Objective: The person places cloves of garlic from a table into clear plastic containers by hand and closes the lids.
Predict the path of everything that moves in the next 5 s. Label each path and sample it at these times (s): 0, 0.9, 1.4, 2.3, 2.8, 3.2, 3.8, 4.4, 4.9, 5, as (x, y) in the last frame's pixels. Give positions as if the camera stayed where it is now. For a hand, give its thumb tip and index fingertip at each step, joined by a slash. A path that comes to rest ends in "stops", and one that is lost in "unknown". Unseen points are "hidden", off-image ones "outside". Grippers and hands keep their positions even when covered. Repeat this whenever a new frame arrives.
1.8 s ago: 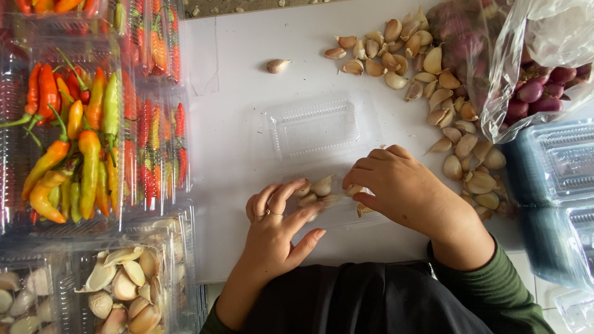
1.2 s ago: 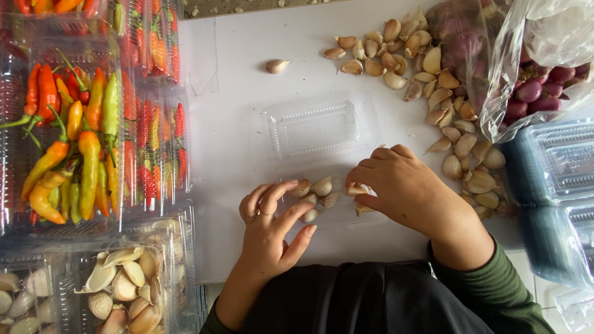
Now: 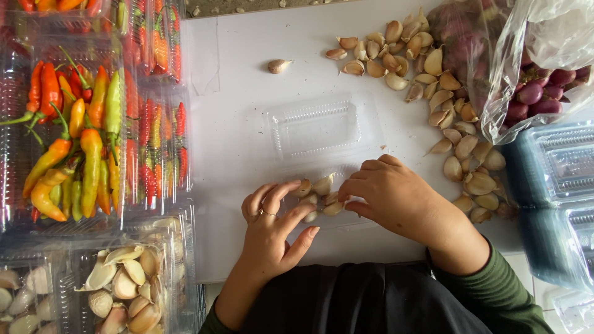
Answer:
pale yellow garlic clove: (367, 208) (367, 208) (367, 208) (370, 205) (354, 193) (353, 199) (365, 190) (366, 185) (352, 187) (352, 186)
brown-tipped garlic clove: hidden (368, 182) (356, 188) (339, 186) stops
right hand: (346, 206)/(343, 201) (374, 177)/(371, 175) (366, 189)/(355, 183) (366, 211)/(359, 196) (361, 198)/(351, 180) (363, 202)/(345, 191) (366, 203)/(358, 189) (375, 196)/(365, 174) (360, 194)/(351, 176) (360, 192)/(352, 174)

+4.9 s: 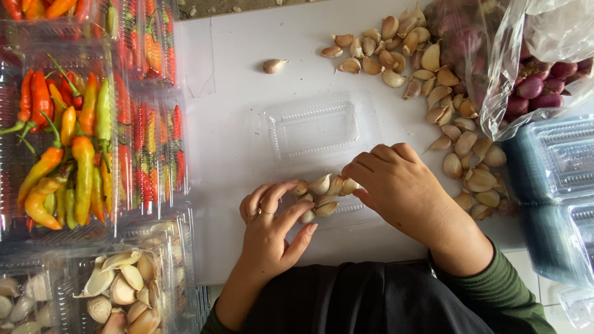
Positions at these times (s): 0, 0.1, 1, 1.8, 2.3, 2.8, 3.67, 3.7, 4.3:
small tan garlic clove: hidden hidden hidden hidden (360, 196) (349, 209) (343, 209) stops
left hand: (313, 224)/(312, 206) (312, 223)/(312, 206) (297, 215)/(301, 197) (301, 214)/(303, 200) (317, 230)/(316, 215) (319, 235)/(323, 213) (329, 241)/(329, 218) stops
right hand: (358, 194)/(348, 175) (357, 192)/(348, 174) (368, 77)/(369, 57) (398, 169)/(396, 158) (364, 200)/(354, 193) (346, 207)/(361, 200) (353, 211)/(347, 200) (351, 210)/(346, 201) (435, 174)/(424, 145)

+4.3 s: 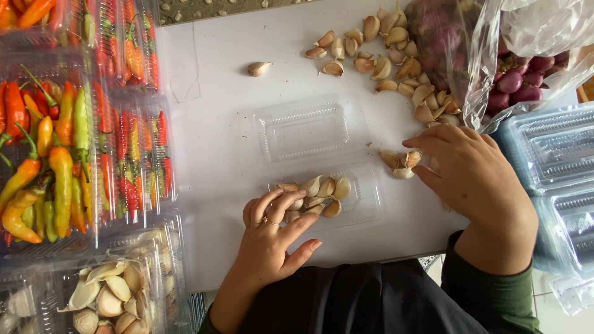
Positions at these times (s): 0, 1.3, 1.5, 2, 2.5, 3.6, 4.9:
clear plastic clamshell container: (311, 164) (311, 164) (311, 164) (311, 164) (311, 164) (311, 164) (320, 199)
orange-brown garlic clove: (411, 159) (356, 205) (352, 208) stops
pointed beige garlic clove: (389, 159) (389, 159) (389, 159) (389, 159) (393, 155) (354, 189) (354, 187)
left hand: (317, 240)/(317, 217) (332, 244)/(331, 214) (331, 244)/(330, 214) (325, 239)/(319, 213) (324, 242)/(319, 215) (284, 215)/(286, 197) (280, 225)/(250, 198)
right hand: (421, 170)/(410, 142) (363, 212)/(355, 208) (353, 211)/(354, 202) (402, 154)/(401, 150) (394, 165)/(391, 150) (349, 191)/(352, 179) (373, 202)/(377, 172)

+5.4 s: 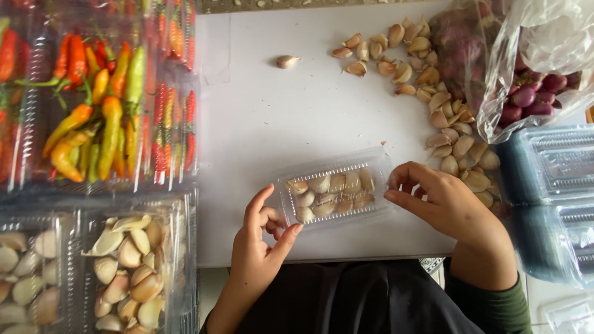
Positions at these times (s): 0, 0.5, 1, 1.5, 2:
clear plastic clamshell container: (333, 192) (343, 191) (215, 273) outside outside
tan garlic clove: (324, 209) (334, 215) (221, 303) outside outside
pale yellow garlic clove: (352, 183) (360, 171) (224, 229) outside outside
brown-tipped garlic clove: (337, 183) (340, 177) (206, 249) outside outside
small tan garlic clove: (344, 204) (356, 205) (232, 280) outside outside
orange-brown garlic clove: (363, 199) (378, 194) (227, 263) outside outside
pointed beige garlic clove: (367, 180) (374, 161) (221, 215) outside outside
left hand: (298, 229)/(271, 188) (289, 291)/(272, 253) outside outside outside
right hand: (389, 195)/(393, 192) (415, 169)/(399, 162) (274, 217)/(253, 197) outside outside

